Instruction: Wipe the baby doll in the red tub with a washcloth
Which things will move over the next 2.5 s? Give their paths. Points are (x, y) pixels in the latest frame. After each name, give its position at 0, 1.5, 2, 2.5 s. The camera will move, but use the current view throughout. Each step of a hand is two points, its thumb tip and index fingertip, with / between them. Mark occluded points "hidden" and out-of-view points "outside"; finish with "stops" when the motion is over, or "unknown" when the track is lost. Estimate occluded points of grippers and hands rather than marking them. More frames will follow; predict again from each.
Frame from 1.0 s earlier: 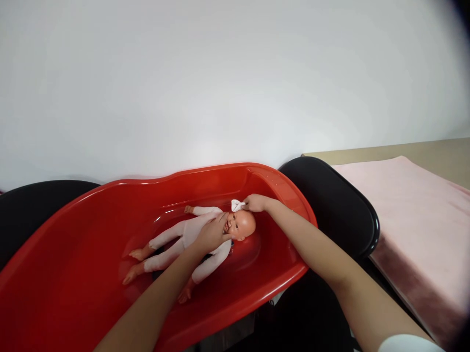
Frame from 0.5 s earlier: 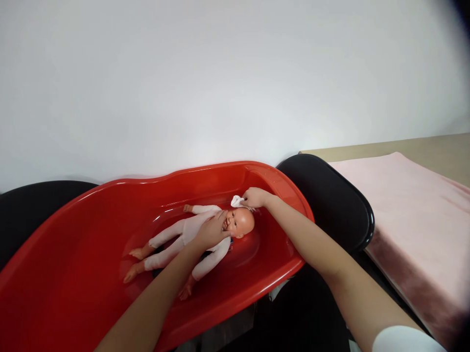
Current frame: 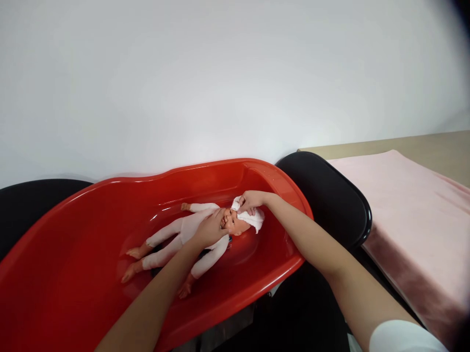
right hand: (236, 216)/(241, 213) (240, 218)/(232, 211) (249, 228)/(236, 213) (243, 217)/(247, 211)

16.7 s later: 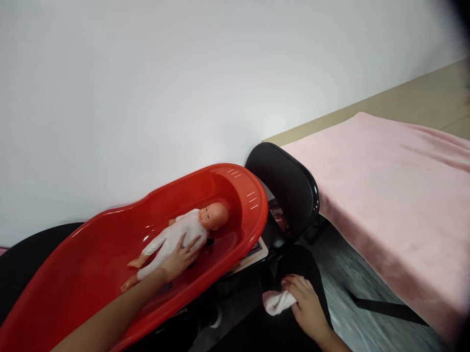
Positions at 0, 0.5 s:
baby doll: (182, 236) (180, 225)
left hand: (192, 259)/(208, 251) (178, 233)/(192, 228)

